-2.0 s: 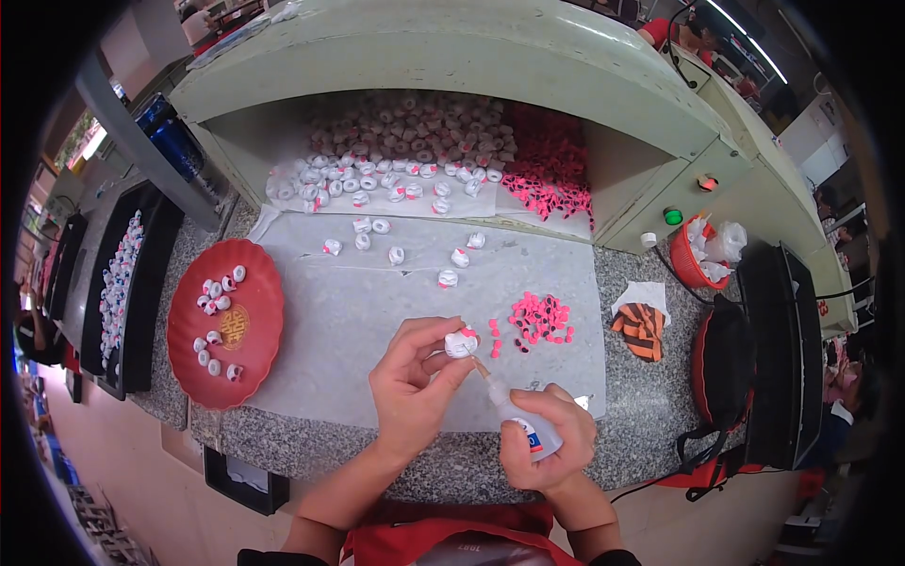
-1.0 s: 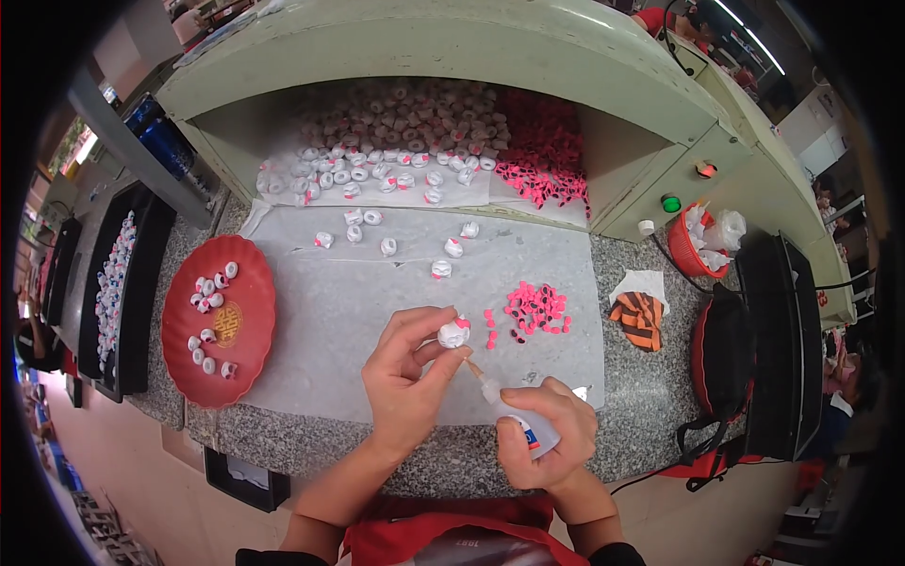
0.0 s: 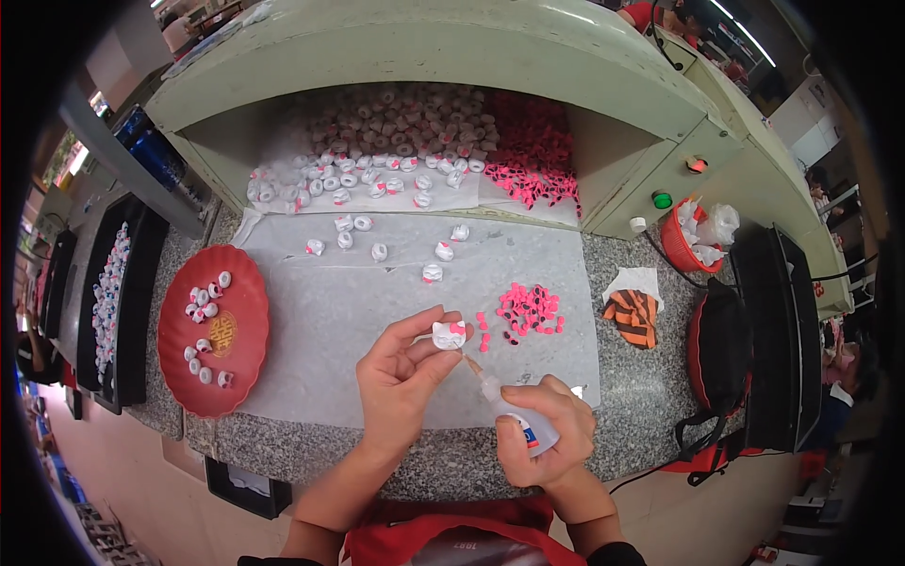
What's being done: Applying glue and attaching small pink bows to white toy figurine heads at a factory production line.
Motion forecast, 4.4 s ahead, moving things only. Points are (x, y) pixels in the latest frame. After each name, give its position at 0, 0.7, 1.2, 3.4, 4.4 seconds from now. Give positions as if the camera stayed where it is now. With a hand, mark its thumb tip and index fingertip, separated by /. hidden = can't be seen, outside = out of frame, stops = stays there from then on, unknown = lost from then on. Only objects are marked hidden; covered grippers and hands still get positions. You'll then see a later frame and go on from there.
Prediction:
clear glue bottle: (523, 422) (524, 418) (531, 409) (539, 365) (512, 343)
white figurine head: (448, 334) (448, 335) (448, 336) (479, 360) (223, 296)
right hand: (506, 414)/(513, 387) (506, 408)/(515, 382) (512, 406)/(520, 381) (491, 367)/(497, 344) (475, 347)/(491, 317)

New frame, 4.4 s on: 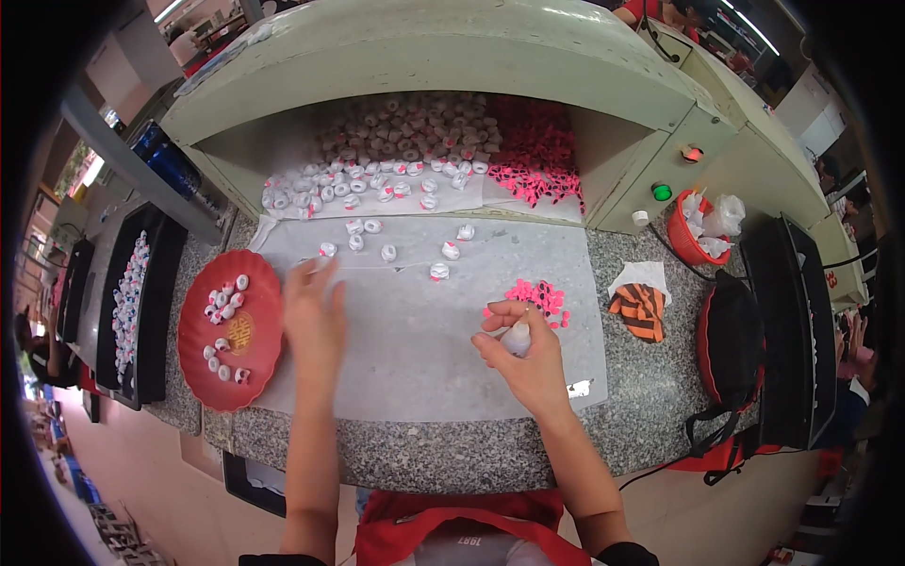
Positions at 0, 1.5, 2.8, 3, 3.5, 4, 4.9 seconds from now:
clear glue bottle: (516, 337) (527, 401) (523, 404) (528, 397) (642, 314) (555, 371) (666, 322)
white figurine head: (440, 270) (450, 328) (449, 326) (456, 326) (497, 350) (497, 351) (479, 336)
orange and black striped cloth: (638, 311) (638, 311) (638, 311) (638, 311) (634, 299) (509, 352) (641, 298)
left hand: (345, 285)/(340, 261) (457, 344)/(442, 310) (456, 345)/(442, 310) (459, 344)/(448, 305) (495, 367)/(495, 331) (498, 369)/(496, 336) (479, 353)/(471, 313)
right hand: (480, 340)/(495, 312) (515, 400)/(520, 368) (509, 398)/(518, 369) (521, 393)/(527, 364) (634, 312)/(645, 301) (527, 362)/(534, 349) (643, 313)/(664, 289)

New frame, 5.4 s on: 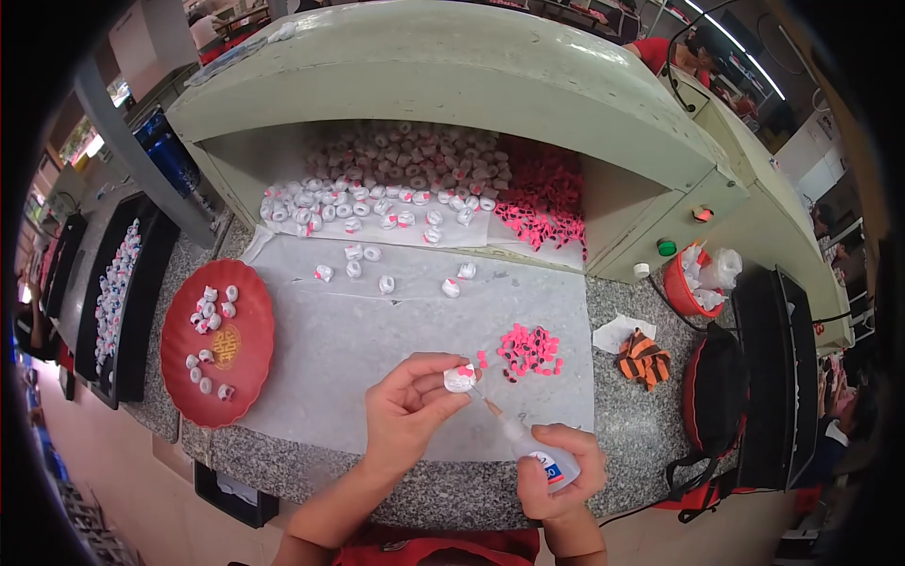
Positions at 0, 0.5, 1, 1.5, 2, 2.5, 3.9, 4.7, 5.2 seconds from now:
clear glue bottle: (542, 458) (526, 458) (528, 456) (526, 460) (526, 459) (528, 450) (537, 398) (531, 406) (543, 402)
white figurine head: (460, 378) (466, 376) (469, 375) (469, 374) (469, 373) (469, 372) (497, 383) (491, 382) (501, 396)
small pink bow: (484, 364) (484, 364) (484, 364) (484, 364) (484, 364) (484, 364) (493, 381) (482, 386) hidden
right hand: (523, 450)/(542, 424) (507, 449)/(521, 427) (507, 445)/(521, 424) (508, 448)/(519, 427) (510, 451)/(519, 431) (514, 440)/(524, 417) (491, 393)/(501, 382) (490, 398)/(501, 378) (493, 402)/(497, 385)

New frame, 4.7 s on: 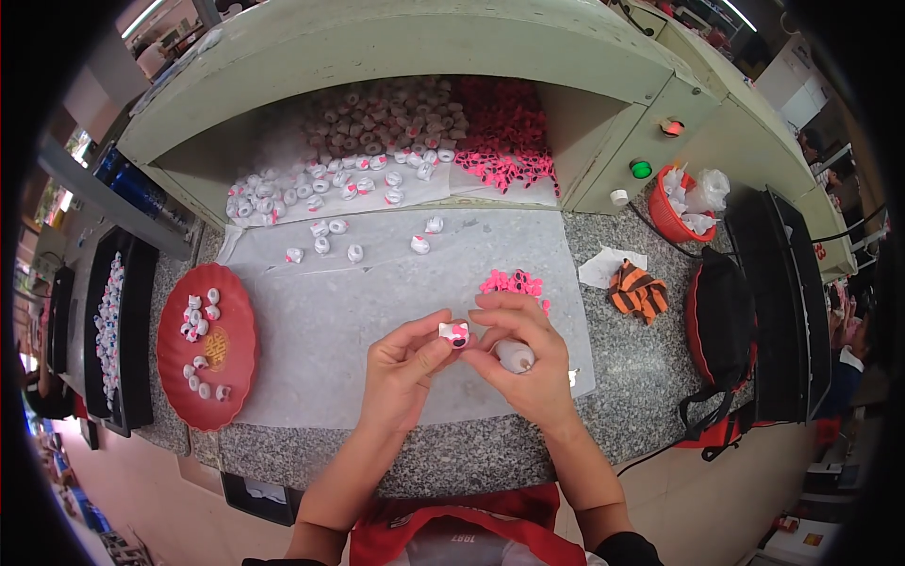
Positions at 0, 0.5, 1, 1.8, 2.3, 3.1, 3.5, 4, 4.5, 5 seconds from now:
clear glue bottle: (515, 355) (527, 349) (472, 360) (539, 328) (523, 319) (541, 302) (543, 338) (526, 425) hidden hidden
white figurine head: (454, 333) (466, 346) (377, 349) (198, 298) stops
white figurine head: hidden hidden hidden hidden hidden (455, 337) (444, 341) (434, 346) stops
handful of white figurine heads: (365, 183) (365, 183) (365, 183) (378, 193) (384, 245) stops
left hand: (447, 347)/(447, 313) (461, 364)/(452, 337) (368, 354)/(362, 334) (406, 197)/(401, 187) (308, 240)/(301, 219) (440, 341)/(458, 310) (428, 344)/(443, 314) (438, 364)/(422, 333) stops
right hand: (470, 352)/(477, 329) (474, 356)/(475, 337) (436, 359)/(438, 343) (497, 320)/(498, 311) (485, 311)/(487, 305) (523, 317)/(542, 283) (550, 340)/(542, 311) (505, 415)/(516, 384) unknown

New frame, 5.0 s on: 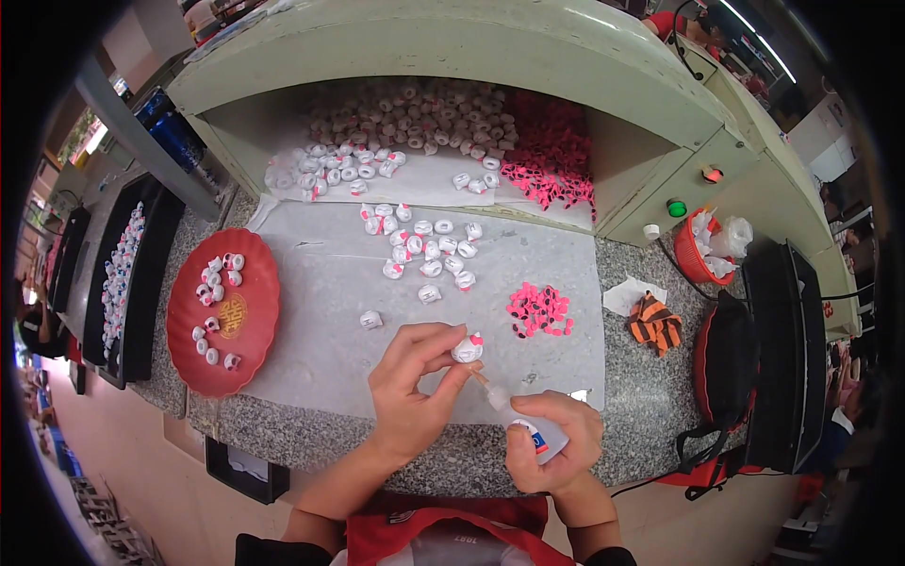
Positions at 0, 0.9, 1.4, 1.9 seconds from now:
clear glue bottle: hidden (546, 420) (549, 414) (533, 336)
white figurine head: (467, 347) (461, 343) (466, 344) (450, 329)
left hand: (464, 363)/(458, 332) (463, 364)/(455, 325) (464, 365)/(455, 321) (454, 349)/(445, 309)

